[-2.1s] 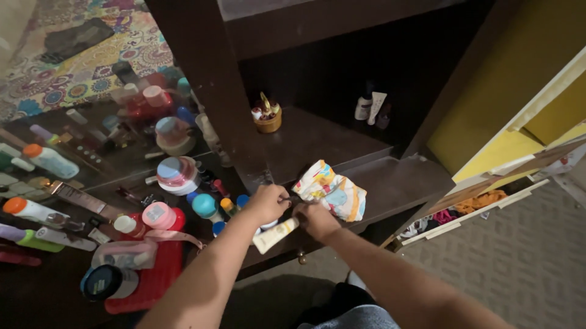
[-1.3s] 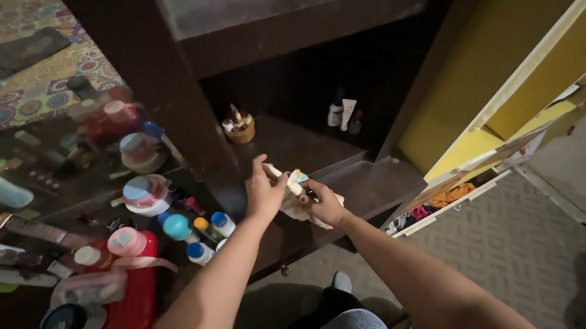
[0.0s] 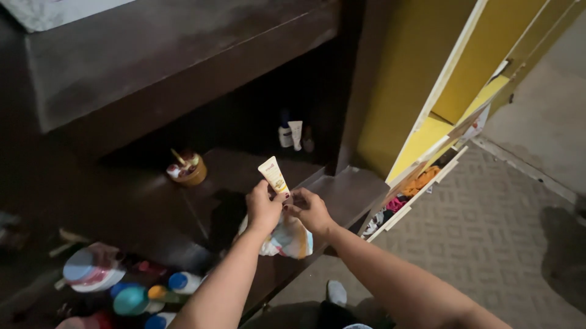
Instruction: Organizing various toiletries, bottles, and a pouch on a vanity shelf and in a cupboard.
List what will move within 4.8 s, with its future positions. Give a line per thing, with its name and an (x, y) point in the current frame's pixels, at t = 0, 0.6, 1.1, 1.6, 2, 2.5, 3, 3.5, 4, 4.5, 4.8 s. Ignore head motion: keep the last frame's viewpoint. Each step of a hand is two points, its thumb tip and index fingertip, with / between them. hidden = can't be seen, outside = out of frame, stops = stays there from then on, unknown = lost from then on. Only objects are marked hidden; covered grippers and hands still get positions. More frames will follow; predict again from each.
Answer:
cream-colored tube with dark cap: (275, 178) (297, 170) (315, 164) (319, 154) (314, 148) (297, 144) (285, 141) (288, 144) (287, 148) (288, 153) (291, 152)
small clear bottle with red cap: (308, 141) (308, 141) (308, 141) (308, 141) (308, 141) (308, 141) (308, 141) (306, 144) (305, 148) (304, 151) (308, 158)
left hand: (285, 194)/(277, 188) (304, 185)/(298, 175) (321, 178)/(316, 170) (324, 169)/(319, 162) (318, 160)/(313, 151) (304, 155)/(298, 149) (292, 152)/(284, 147) (286, 161)/(282, 150) (288, 158)/(285, 153) (287, 163)/(284, 156) (292, 163)/(289, 154)
right hand: (287, 208)/(288, 196) (304, 200)/(305, 190) (318, 192)/(321, 182) (327, 185)/(328, 176) (330, 178)/(328, 168) (331, 176)/(328, 163) (317, 171)/(316, 150) (308, 154)/(304, 136) (309, 156)/(305, 145) (303, 153)/(304, 145) (316, 161)/(309, 148)

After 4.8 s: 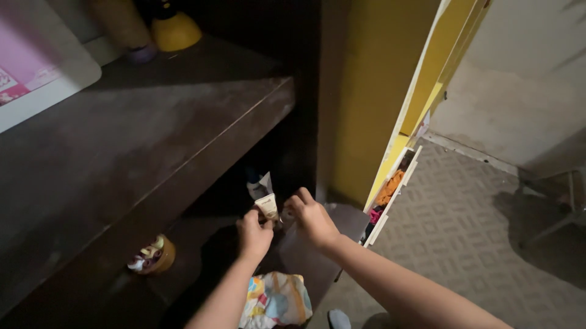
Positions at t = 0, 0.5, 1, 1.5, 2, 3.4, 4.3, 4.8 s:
cream-colored tube with dark cap: (268, 208) (295, 209) (350, 212) (416, 182) (493, 154) (528, 131) outside outside
small clear bottle with red cap: (288, 215) (314, 228) (362, 231) (422, 208) (489, 187) (522, 154) outside outside
left hand: (271, 220)/(266, 210) (297, 222)/(293, 211) (346, 227)/(346, 214) (415, 201)/(411, 189) (480, 173)/(477, 158) (516, 145)/(517, 136) outside outside
right hand: (298, 216)/(288, 205) (328, 226)/(317, 211) (370, 218)/(370, 208) (435, 194)/(431, 183) (506, 172)/(502, 163) (539, 146)/(539, 138) outside outside

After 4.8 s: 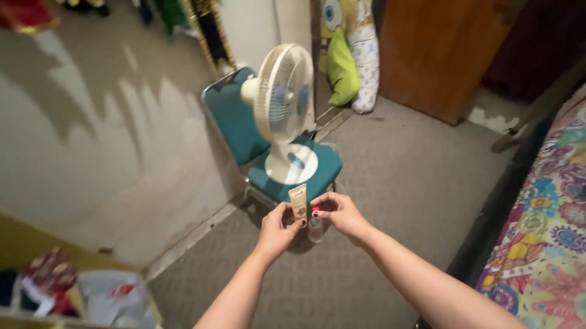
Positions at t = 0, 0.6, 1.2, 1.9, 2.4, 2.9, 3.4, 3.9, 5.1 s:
cream-colored tube with dark cap: (299, 204) (343, 138) (355, 94) (386, 52) (407, 32) (393, 16) outside outside outside
small clear bottle with red cap: (315, 227) (356, 158) (365, 109) (396, 65) (416, 45) (400, 33) (380, 14) (372, 3) outside
left hand: (303, 221)/(299, 209) (347, 151)/(342, 143) (356, 104)/(354, 97) (387, 61)/(385, 55) (410, 40)/(406, 36) (395, 23)/(393, 19) (376, 5)/(373, 2) outside outside
right hand: (317, 214)/(313, 205) (360, 148)/(357, 141) (371, 103)/(367, 97) (401, 58)/(397, 53) (420, 40)/(416, 34) (403, 28)/(399, 23) (382, 9)/(379, 5) outside outside

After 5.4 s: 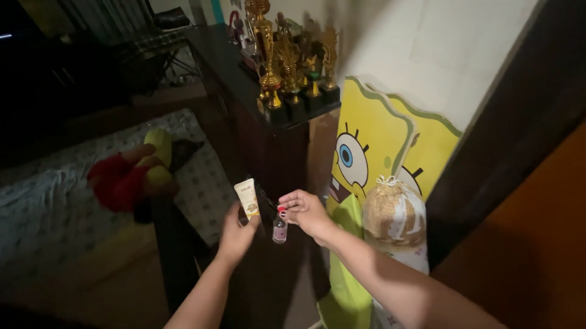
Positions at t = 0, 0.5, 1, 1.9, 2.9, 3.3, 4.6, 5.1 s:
cream-colored tube with dark cap: (247, 199) (221, 174) (209, 159) (210, 131) (226, 108) (238, 107) (252, 101) (237, 89)
small clear bottle with red cap: (280, 228) (257, 197) (247, 180) (239, 149) (249, 130) (259, 132) (262, 121) (246, 105)
left hand: (257, 215)/(251, 203) (230, 189)/(225, 180) (219, 175)/(214, 166) (213, 139)/(211, 134) (227, 116)/(230, 112) (239, 113)/(242, 110) (252, 108)/(253, 107) (238, 96)/(239, 92)
right hand: (284, 215)/(281, 202) (258, 183)/(255, 171) (246, 162)/(244, 153) (235, 132)/(237, 129) (243, 117)/(244, 114) (253, 118)/(254, 117) (255, 109)/(257, 107) (239, 94)/(241, 91)

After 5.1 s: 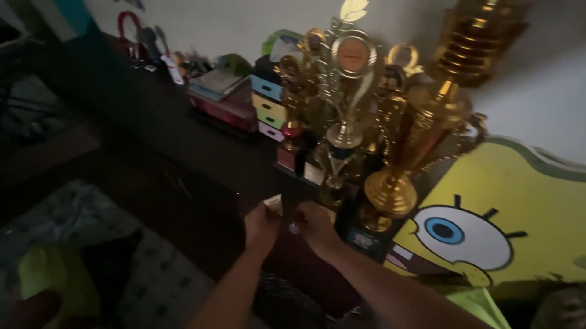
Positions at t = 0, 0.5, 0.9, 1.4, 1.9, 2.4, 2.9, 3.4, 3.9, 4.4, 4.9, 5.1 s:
cream-colored tube with dark cap: (274, 206) (246, 184) (232, 175) (220, 165) (228, 159) (235, 156) (233, 155) (233, 155) hidden hidden hidden hidden
small clear bottle with red cap: (296, 226) (268, 206) (257, 196) (251, 187) (255, 178) (251, 176) (251, 173) (251, 173) hidden hidden hidden hidden
left hand: (275, 214)/(273, 204) (249, 192)/(246, 185) (234, 185)/(234, 176) (220, 175)/(223, 169) (228, 167)/(233, 161) (231, 167)/(233, 158) (237, 193)/(241, 195) (326, 251)/(335, 248) outside/(513, 328) outside outside outside
right hand: (297, 225)/(298, 216) (260, 200)/(262, 191) (252, 190)/(245, 179) (249, 177)/(244, 172) (251, 170)/(247, 162) (247, 167)/(243, 161) (260, 179)/(258, 174) (349, 262)/(350, 237) outside outside outside outside

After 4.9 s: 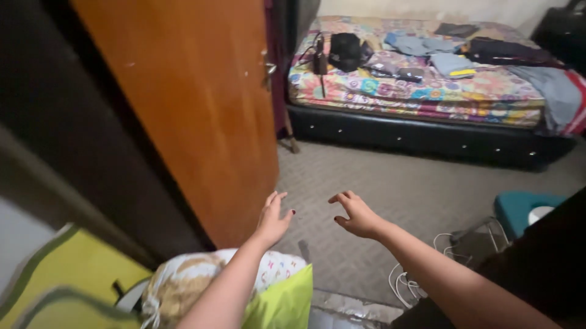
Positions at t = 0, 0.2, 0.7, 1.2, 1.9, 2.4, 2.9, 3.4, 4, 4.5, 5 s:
left hand: (292, 212)/(285, 193) (298, 187)/(292, 169) (334, 149)/(331, 137) (379, 95)/(376, 89) (453, 77)/(452, 71) (484, 57)/(486, 52) (495, 58)/(497, 55) (534, 57)/(537, 52) outside outside outside
right hand: (337, 220)/(330, 202) (342, 197)/(336, 180) (365, 154)/(370, 145) (409, 103)/(420, 95) (473, 86)/(488, 81) (499, 65)/(514, 63) (508, 66)/(522, 66) (551, 61)/(566, 61) outside outside outside

